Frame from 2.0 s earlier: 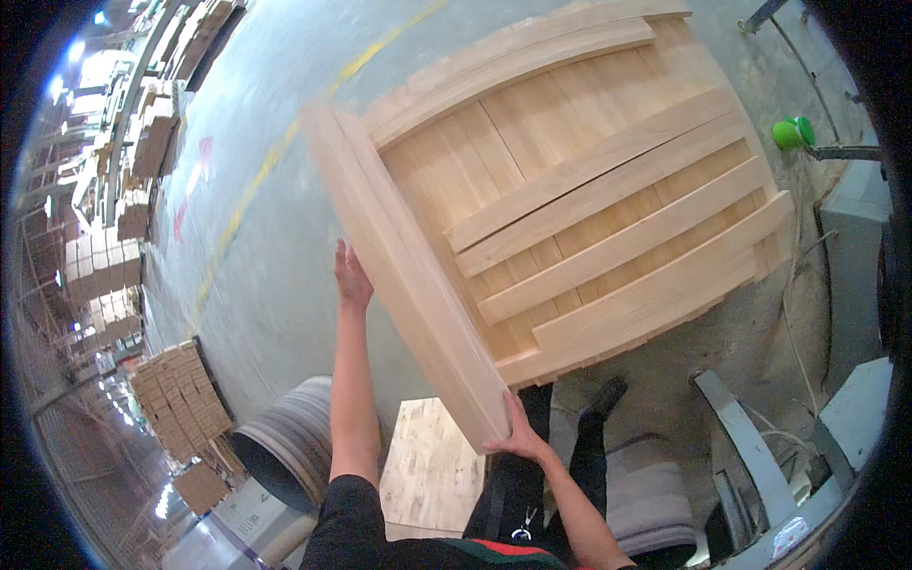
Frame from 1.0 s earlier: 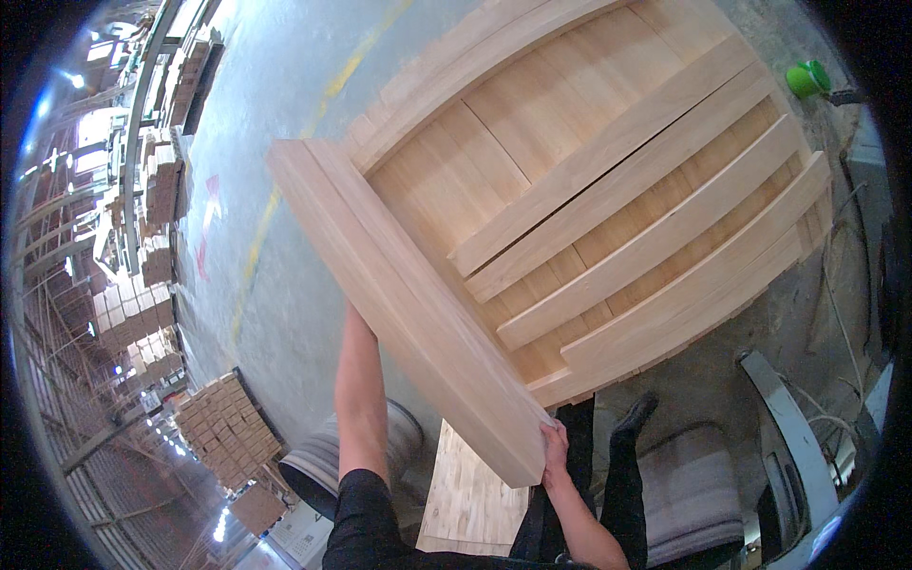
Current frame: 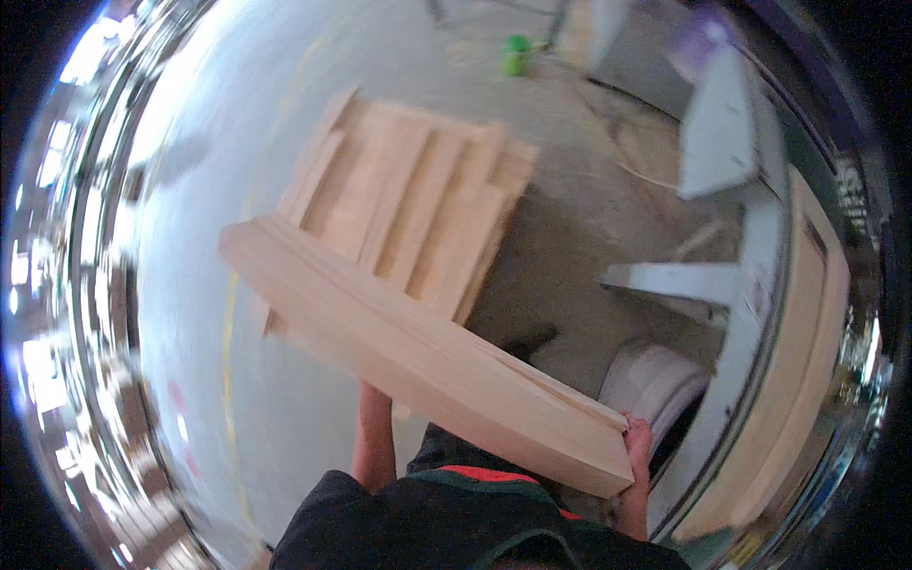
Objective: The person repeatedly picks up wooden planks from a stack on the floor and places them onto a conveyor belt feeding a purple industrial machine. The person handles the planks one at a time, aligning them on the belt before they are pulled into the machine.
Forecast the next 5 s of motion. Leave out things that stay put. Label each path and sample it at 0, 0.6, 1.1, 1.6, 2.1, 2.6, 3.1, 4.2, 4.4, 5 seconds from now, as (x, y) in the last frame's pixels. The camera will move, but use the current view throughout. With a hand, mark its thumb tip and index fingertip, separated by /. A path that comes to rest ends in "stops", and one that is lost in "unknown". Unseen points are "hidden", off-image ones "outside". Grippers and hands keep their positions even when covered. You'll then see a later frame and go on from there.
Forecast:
bundle of light wooden planks: (420, 363) (612, 286) (667, 290) (719, 322) (661, 305) (754, 349) (770, 352) (767, 327) (781, 327) (773, 354)
right hand: (634, 420)/(624, 413) (659, 506)/(665, 503) (625, 531)/(624, 532) (706, 553)/(714, 540) (643, 533)/(638, 537) (694, 542)/(686, 522) (723, 530)/(707, 527) (668, 544)/(660, 548) (715, 502)/(714, 498) (704, 514)/(697, 514)

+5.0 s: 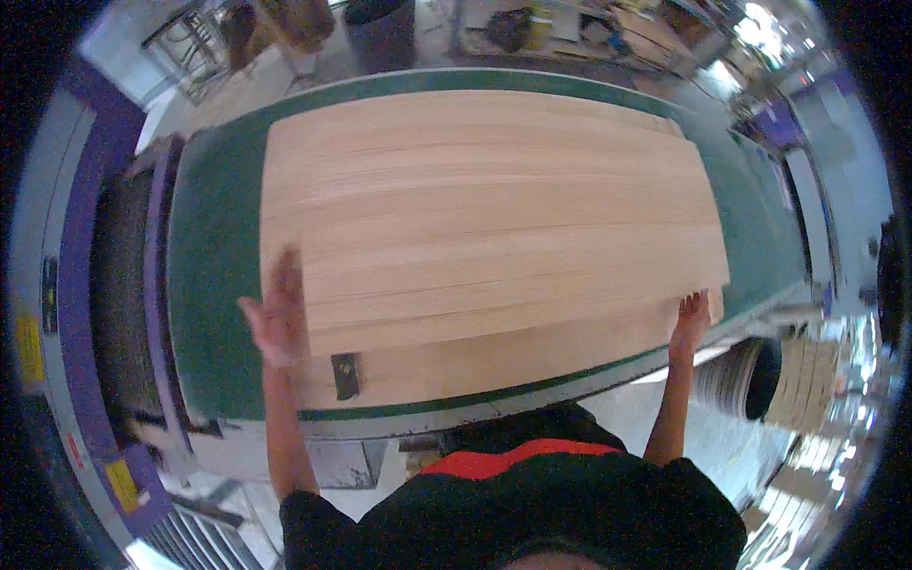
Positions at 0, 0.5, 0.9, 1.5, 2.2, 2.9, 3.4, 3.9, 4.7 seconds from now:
bundle of light wooden planks: (513, 271) (541, 276) (512, 279) (504, 275) (497, 261) (504, 283) (522, 270) (522, 270) (514, 284)
left hand: (234, 300)/(278, 255) (261, 148)/(284, 134) (252, 175)/(264, 157) (295, 151)/(311, 136) (387, 175)/(343, 131) (405, 358)/(358, 289) (228, 272)/(271, 236) (254, 186)/(282, 170) (310, 165)/(287, 157)
right hand: (703, 296)/(700, 286) (725, 309)/(733, 303) (679, 155)/(679, 148) (655, 129)/(665, 140) (642, 153)/(652, 129) (679, 266)/(688, 233) (753, 330)/(762, 303) (743, 276)/(742, 264) (671, 147)/(676, 142)

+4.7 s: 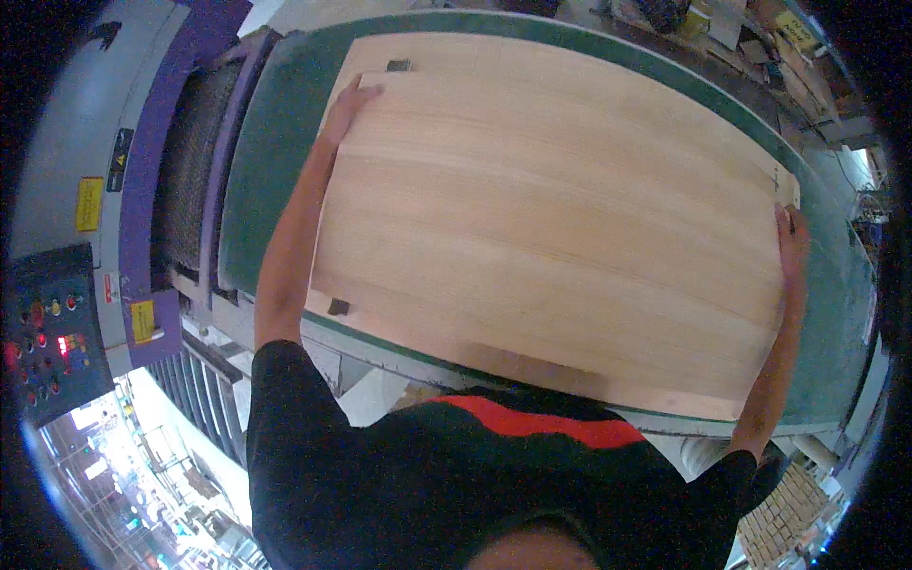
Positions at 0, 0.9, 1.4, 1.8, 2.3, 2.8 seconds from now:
bundle of light wooden planks: (549, 271) (550, 299) (597, 319) (629, 346) (577, 269) (561, 259)
left hand: (379, 88)/(365, 73) (420, 255)/(398, 186) (397, 119)/(384, 72) (482, 145)/(482, 87) (683, 402)/(713, 374) (432, 343)/(424, 301)
right hand: (779, 210)/(787, 207) (751, 320)/(777, 296) (819, 353)/(855, 336) (729, 334)/(764, 314) (776, 362)/(793, 343) (775, 364)/(785, 348)

